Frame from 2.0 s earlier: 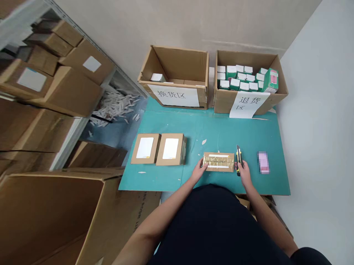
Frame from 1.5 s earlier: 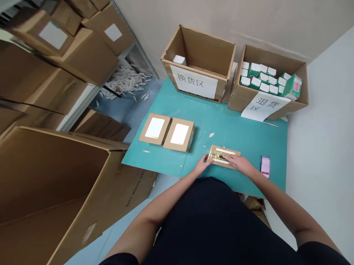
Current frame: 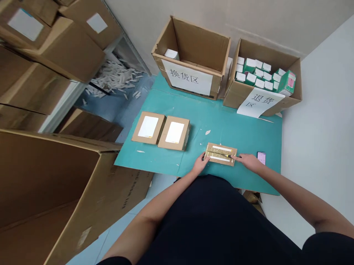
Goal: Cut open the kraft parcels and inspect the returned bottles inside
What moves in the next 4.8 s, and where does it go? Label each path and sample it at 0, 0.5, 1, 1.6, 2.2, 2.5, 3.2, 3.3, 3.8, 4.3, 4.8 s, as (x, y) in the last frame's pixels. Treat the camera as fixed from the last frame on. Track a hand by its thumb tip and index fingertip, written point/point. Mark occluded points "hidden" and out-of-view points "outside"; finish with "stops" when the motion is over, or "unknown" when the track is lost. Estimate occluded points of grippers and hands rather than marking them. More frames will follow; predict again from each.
black and yellow utility knife: (235, 158) (241, 160) (242, 163) (244, 167) (241, 170) (242, 169) (242, 168) (242, 168) (242, 169) (241, 173) (238, 176)
left hand: (210, 156)/(208, 152) (209, 156)/(208, 153) (210, 156)/(207, 152) (215, 157)/(217, 145) (217, 155)/(221, 148) stops
right hand: (243, 160)/(232, 157) (257, 166)/(243, 161) unknown

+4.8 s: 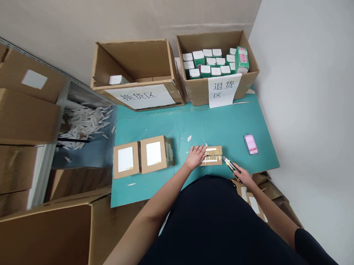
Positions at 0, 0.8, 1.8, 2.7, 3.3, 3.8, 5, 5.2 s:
black and yellow utility knife: (231, 166) (231, 166) (223, 140) (227, 145) (231, 158) (231, 156) (234, 159) (231, 157)
left hand: (205, 155)/(207, 148) (205, 154)/(207, 147) (200, 146)/(199, 140) (205, 159)/(205, 146) (207, 155)/(208, 147) stops
right hand: (233, 172)/(232, 164) (232, 170)/(233, 163) (222, 142)/(223, 140) (226, 147)/(226, 144) (232, 161)/(231, 156) (231, 159)/(230, 152) (235, 163)/(233, 156) (232, 161)/(231, 154)

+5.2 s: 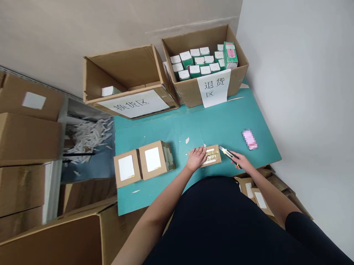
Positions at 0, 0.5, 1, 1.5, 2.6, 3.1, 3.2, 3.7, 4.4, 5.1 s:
black and yellow utility knife: (230, 155) (230, 160) (232, 164) (229, 155) (234, 166) (234, 150) (235, 148) (235, 143) (227, 147) (227, 147)
left hand: (206, 155)/(206, 149) (206, 155)/(207, 149) (206, 155)/(207, 149) (206, 155)/(207, 149) (206, 156)/(208, 149) (205, 157)/(208, 149) (205, 158)/(207, 149) (203, 171)/(205, 162) (204, 166)/(206, 161) (204, 166)/(206, 160)
right hand: (231, 158)/(229, 151) (233, 163)/(231, 155) (234, 167)/(232, 159) (231, 159)/(230, 152) (235, 169)/(232, 162) (234, 155)/(235, 148) (235, 152)/(236, 147) (235, 147)/(237, 142) (211, 156)/(205, 150) (209, 153)/(203, 149)

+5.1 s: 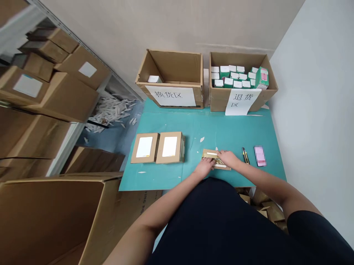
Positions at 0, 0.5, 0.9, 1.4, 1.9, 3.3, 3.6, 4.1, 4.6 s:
clear bubble wrap: hidden (217, 156) (217, 156) (217, 156) (217, 156) (214, 154) (214, 153) (214, 151) (211, 143)
left hand: (212, 168)/(215, 163) (212, 167)/(216, 161) (212, 170)/(214, 170) (214, 163)/(216, 163) (210, 160)/(209, 161) (210, 160)/(214, 156) (211, 152)/(213, 151) (205, 149)/(208, 149) (203, 148)/(208, 146)
right hand: (221, 157)/(216, 151) (218, 150)/(216, 151) (217, 146)/(217, 145) (220, 150)/(219, 150) (224, 160)/(227, 159) (218, 154)/(212, 150) (218, 157)/(215, 156) (214, 160)/(207, 151) (215, 160)/(209, 150)

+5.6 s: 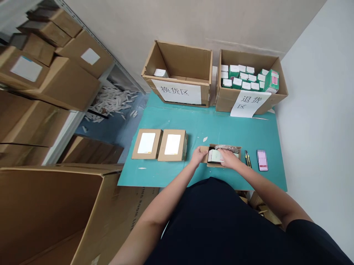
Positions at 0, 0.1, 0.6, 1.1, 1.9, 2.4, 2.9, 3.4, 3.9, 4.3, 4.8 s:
taped kraft parcel: (222, 156) (222, 156) (219, 147) (212, 152) stops
small white product box: (217, 156) (216, 155) (214, 149) (230, 147) (213, 166) (208, 165) stops
left hand: (208, 150)/(206, 149) (208, 149)/(205, 149) (204, 142)/(203, 143) (200, 140)/(196, 133) (213, 176)/(210, 159) (207, 173)/(206, 158) (206, 174)/(206, 158) (208, 175)/(205, 156) (208, 168)/(205, 156) stops
right hand: (222, 161)/(217, 150) (222, 161)/(217, 149) (221, 156)/(218, 141) (227, 158)/(235, 139) (217, 174)/(218, 155) (211, 171)/(206, 162) (209, 172)/(203, 161) (214, 157)/(207, 149) (210, 165)/(206, 161) (208, 166)/(208, 165) (215, 166)/(209, 160)

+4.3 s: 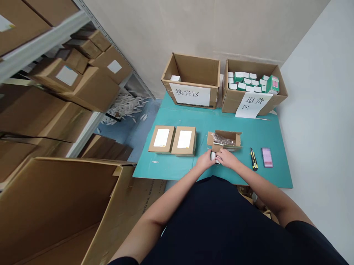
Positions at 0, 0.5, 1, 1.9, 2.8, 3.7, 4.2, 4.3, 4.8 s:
cream bottle with metal lid: hidden hidden (215, 158) (223, 148) (221, 162) (220, 161) (217, 156) (217, 158) (216, 160)
left hand: (215, 160)/(213, 150) (217, 162)/(211, 148) (209, 156)/(211, 156) (209, 152)/(207, 157) (216, 176)/(223, 161) (215, 175)/(220, 158) (218, 176)/(216, 153) (216, 175)/(215, 152) (215, 175)/(217, 158)
right hand: (216, 158)/(216, 157) (222, 158)/(217, 153) (219, 162)/(215, 155) (227, 150)/(228, 135) (227, 156)/(220, 141) (224, 153)/(223, 137) (224, 150)/(226, 134) (226, 152)/(226, 133) (219, 154)/(223, 132)

